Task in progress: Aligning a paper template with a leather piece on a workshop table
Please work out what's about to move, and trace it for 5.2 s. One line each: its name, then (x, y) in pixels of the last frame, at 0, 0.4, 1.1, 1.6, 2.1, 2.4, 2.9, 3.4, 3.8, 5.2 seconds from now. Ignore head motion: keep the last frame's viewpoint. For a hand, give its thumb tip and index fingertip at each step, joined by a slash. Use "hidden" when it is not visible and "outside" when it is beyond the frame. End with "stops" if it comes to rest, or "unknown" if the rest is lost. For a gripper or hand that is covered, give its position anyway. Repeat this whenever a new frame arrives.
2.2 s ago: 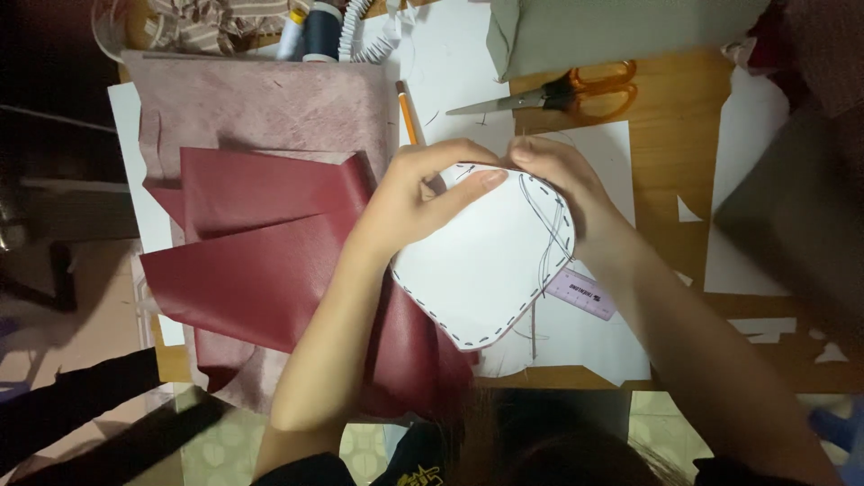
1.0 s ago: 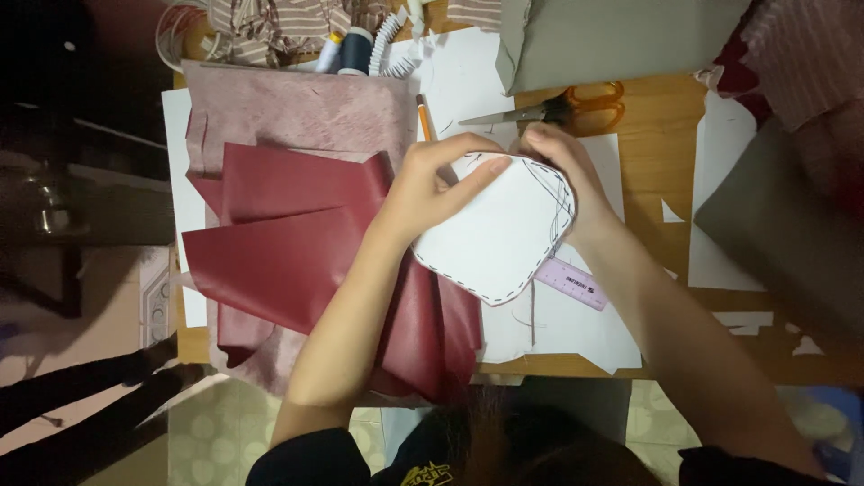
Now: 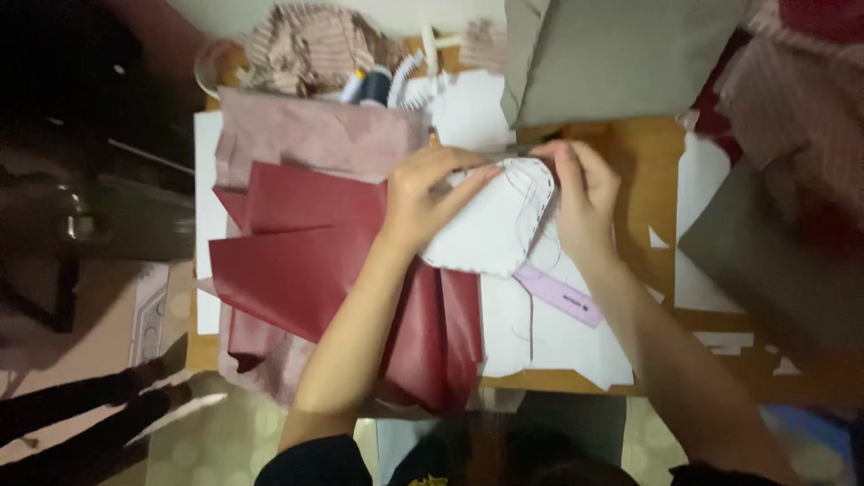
red leather piece with white paper template: (493, 219) (478, 207) (470, 169) (460, 154) (460, 152) (455, 138) (459, 146) (429, 119) (416, 114) (387, 108)
needle with dark thread: (540, 209) (519, 207) (500, 220) (499, 218) (500, 224) (495, 225) (495, 215) (487, 213) stops
left hand: (494, 171)/(491, 167) (472, 167)/(476, 165) (464, 182)/(472, 174) (473, 179)/(471, 171) (475, 183)/(474, 168) (469, 187)/(476, 166) (440, 174)/(471, 156) (434, 169)/(461, 150) (428, 162)/(447, 139) (403, 148)/(415, 123)
right hand: (563, 145)/(537, 152) (558, 165)/(535, 159) (537, 194)/(520, 172) (537, 189)/(519, 170) (536, 199)/(519, 178) (531, 209)/(516, 186) (532, 213)/(522, 202) (512, 214)/(507, 207) (516, 215)/(511, 206) (538, 218)/(530, 212)

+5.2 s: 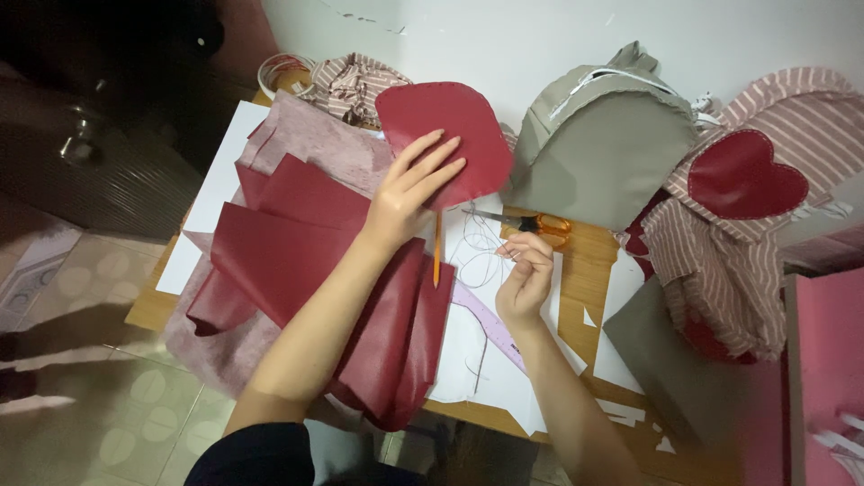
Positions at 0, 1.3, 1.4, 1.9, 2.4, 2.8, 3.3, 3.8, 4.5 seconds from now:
red leather piece with white paper template: (445, 144) (450, 151) (450, 152) (444, 149) (433, 142) (432, 142) (420, 132) (434, 182) (461, 233)
needle with dark thread: (483, 250) (483, 250) (483, 251) (483, 249) (482, 247) (483, 247) (484, 243) (493, 247) (511, 254)
left hand: (442, 178)/(465, 160) (461, 206)/(465, 162) (463, 203)/(464, 162) (463, 194)/(462, 159) (454, 182)/(453, 150) (444, 175)/(452, 148) (447, 176)/(438, 137) (454, 187)/(448, 166) (470, 218)/(463, 204)
right hand: (524, 263)/(516, 260) (520, 262)/(512, 256) (520, 261)/(512, 256) (523, 261)/(513, 256) (527, 259)/(517, 254) (528, 260)/(517, 255) (537, 257)/(526, 251) (551, 247)/(537, 239) (575, 235)/(560, 228)

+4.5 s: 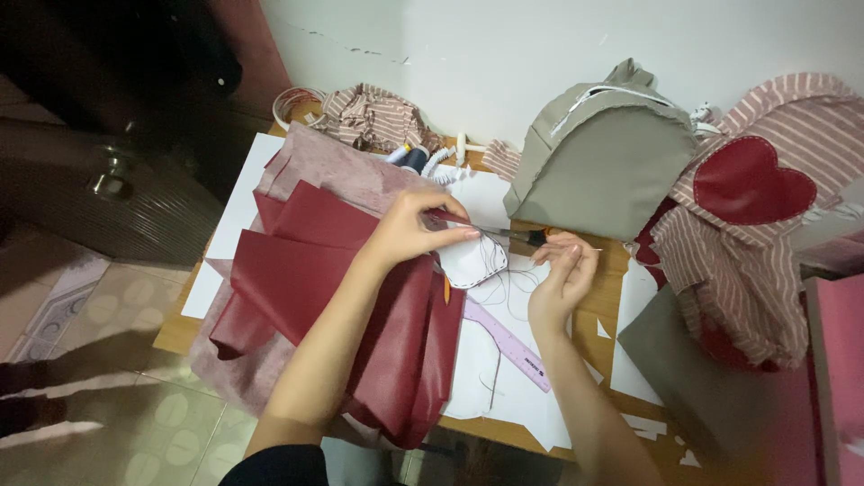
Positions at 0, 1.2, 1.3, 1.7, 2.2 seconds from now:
red leather piece with white paper template: (467, 251) (452, 201) (452, 199) (456, 202) (457, 214)
left hand: (475, 236)/(468, 224) (462, 206)/(455, 185) (463, 206)/(454, 184) (463, 215)/(459, 188) (470, 221)/(462, 202)
right hand: (580, 249)/(566, 242) (569, 265)/(552, 262) (570, 265)/(554, 262) (589, 263)/(570, 259) (629, 223)/(608, 222)

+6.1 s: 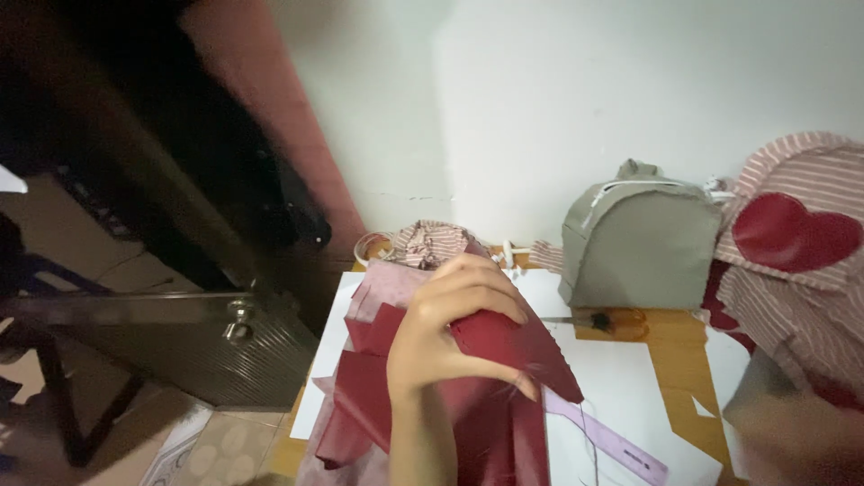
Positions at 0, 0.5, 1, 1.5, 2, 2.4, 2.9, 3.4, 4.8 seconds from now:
red leather piece with white paper template: (516, 346) (527, 348) (530, 355) (544, 321) (560, 330) (554, 329) (548, 342) (552, 345) (569, 353)
needle with dark thread: (574, 421) (574, 426) (581, 405) (577, 391) (612, 376) (600, 376) (589, 398) (586, 405) (660, 414)
left hand: (536, 395)/(522, 328) (552, 381)/(543, 333) (552, 368)/(552, 337) (550, 371)/(560, 354) (553, 368)/(563, 356) (559, 362)/(559, 349) (562, 368)/(553, 358) (565, 372)/(560, 358) (560, 388)/(571, 381)

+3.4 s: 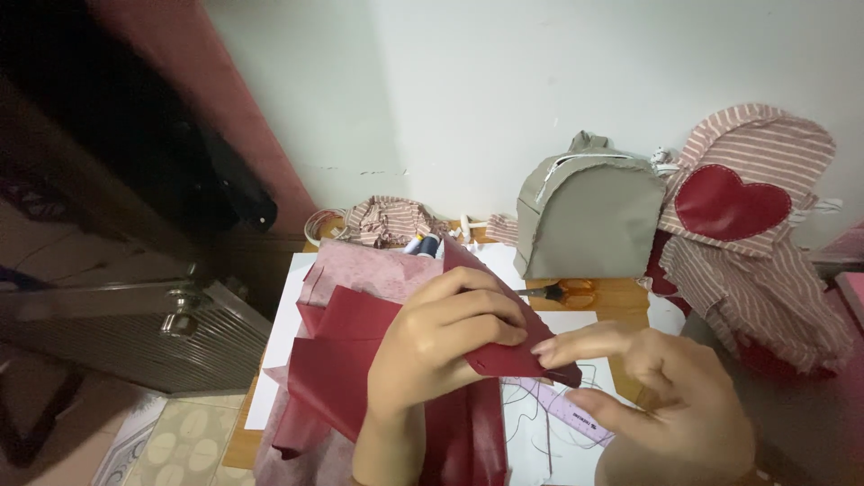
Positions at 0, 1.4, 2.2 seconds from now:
red leather piece with white paper template: (512, 325) (528, 334) (522, 387)
needle with dark thread: (545, 385) (615, 387) (527, 376)
left hand: (525, 354)/(519, 338) (519, 372)/(530, 361) (533, 352)/(505, 338)
right hand: (569, 388)/(655, 382) (649, 365)/(690, 369) (680, 350)/(685, 330)

